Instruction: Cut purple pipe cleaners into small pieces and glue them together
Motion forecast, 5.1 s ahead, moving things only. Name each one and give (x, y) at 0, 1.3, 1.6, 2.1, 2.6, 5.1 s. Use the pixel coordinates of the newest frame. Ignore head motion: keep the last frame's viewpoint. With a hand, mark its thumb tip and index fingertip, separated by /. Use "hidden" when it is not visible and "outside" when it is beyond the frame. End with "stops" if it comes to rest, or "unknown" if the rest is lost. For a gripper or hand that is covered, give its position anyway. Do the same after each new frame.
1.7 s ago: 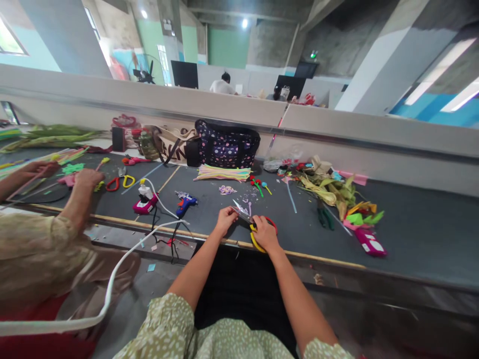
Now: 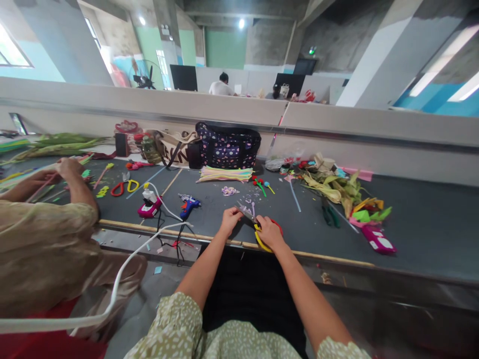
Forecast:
scissors with yellow and red handles: (257, 224) (256, 224) (256, 224) (256, 224) (256, 221) (273, 194)
left hand: (243, 214)/(243, 215) (244, 214)/(244, 215) (243, 214)/(243, 215) (244, 213)/(243, 215) (237, 203)/(236, 205) unknown
right hand: (258, 229)/(257, 222) (258, 229)/(257, 220) (258, 229)/(257, 220) (259, 228)/(257, 220) (261, 226)/(260, 219) (266, 195)/(266, 194)

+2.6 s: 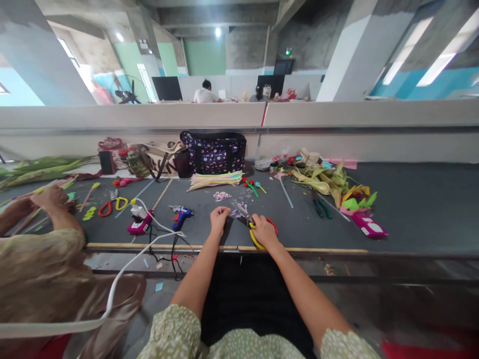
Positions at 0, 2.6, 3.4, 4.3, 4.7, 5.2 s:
scissors with yellow and red handles: (251, 222) (264, 194) (253, 204) (249, 206) stops
right hand: (255, 227)/(254, 220) (257, 196)/(257, 194) (252, 204)/(251, 199) (249, 208)/(247, 203) stops

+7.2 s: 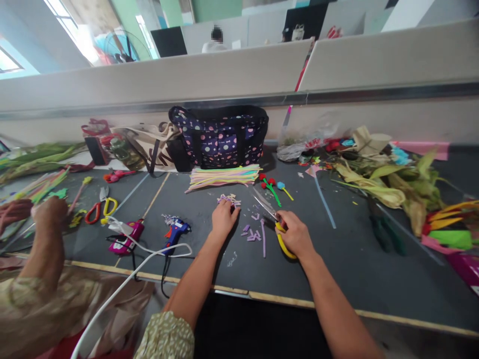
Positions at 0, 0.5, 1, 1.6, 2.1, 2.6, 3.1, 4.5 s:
scissors with yellow and red handles: (278, 223) (279, 221) (279, 222) (277, 224) (275, 225) (272, 228) stops
small purple pipe cleaner piece: hidden hidden hidden (234, 204) (239, 201) (243, 205) (246, 208) (250, 212)
left hand: (238, 208)/(235, 209) (244, 216)/(246, 217) (255, 219)/(262, 212) (241, 207)/(238, 205) (239, 206)/(241, 203) (241, 208)/(240, 209) (245, 212)/(245, 212) (250, 215)/(248, 215)

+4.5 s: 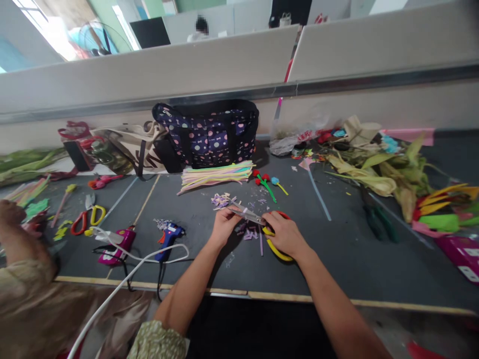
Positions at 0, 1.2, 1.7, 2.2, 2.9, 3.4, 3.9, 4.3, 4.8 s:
scissors with yellow and red handles: (266, 227) (266, 229) (274, 219) stops
small purple pipe cleaner piece: (245, 211) (245, 213) (208, 201) hidden hidden hidden hidden hidden hidden
small purple pipe cleaner piece: hidden hidden hidden hidden hidden hidden hidden (231, 220) (234, 209)
left hand: (245, 215)/(242, 215) (245, 217)/(243, 218) (213, 199)/(213, 201) (213, 187)/(211, 190) (228, 195)/(227, 198) (252, 231)/(250, 220) (257, 235)/(251, 219) (243, 227)/(241, 221) (235, 210)/(234, 209)
right hand: (269, 231)/(263, 223) (271, 232)/(264, 225) (277, 222)/(271, 216) (276, 224)/(270, 217) (276, 224)/(271, 215) stops

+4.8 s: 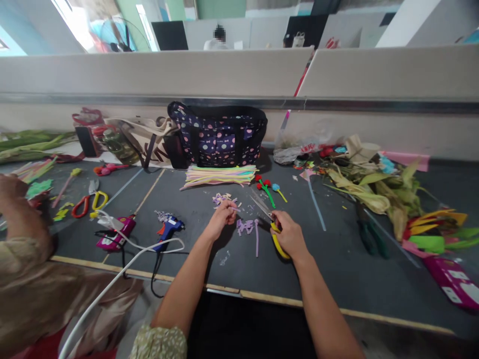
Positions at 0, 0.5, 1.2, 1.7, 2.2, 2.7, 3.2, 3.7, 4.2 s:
scissors with yellow and red handles: (273, 222) (270, 224) (269, 224) (268, 224) (264, 227) (266, 227) (266, 228) (265, 230) (264, 232)
small purple pipe cleaner piece: (235, 208) (236, 208) (236, 205) (226, 201) (240, 205) (246, 208) (247, 208) (247, 211) (244, 215)
left hand: (236, 210)/(235, 209) (234, 208)/(236, 207) (236, 207)/(236, 209) (230, 201)/(228, 205) (240, 208)/(238, 207) (244, 211)/(244, 209) (246, 213)/(245, 211) (246, 214)/(244, 210) (245, 222)/(247, 213)
right hand: (275, 228)/(270, 217) (274, 229)/(270, 218) (273, 229)/(268, 219) (272, 230)/(268, 219) (271, 233)/(264, 223) (269, 233)/(264, 223) (270, 233)/(263, 224) (271, 234)/(263, 226) (268, 237)/(259, 228)

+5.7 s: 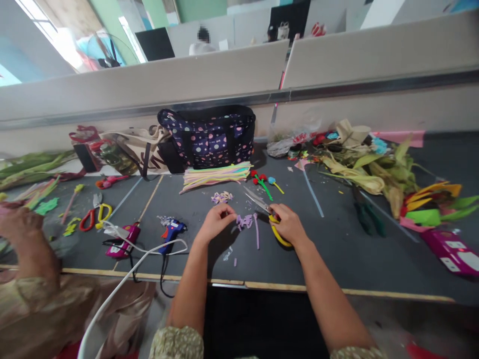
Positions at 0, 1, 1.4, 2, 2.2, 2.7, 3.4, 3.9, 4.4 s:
left hand: (238, 215)/(237, 216) (229, 201)/(231, 198) (221, 196)/(224, 194) (224, 193)/(224, 195) (215, 197)/(215, 192) (214, 199)/(216, 193) (213, 202)/(218, 194) (232, 212)/(234, 213) (239, 218)/(240, 220)

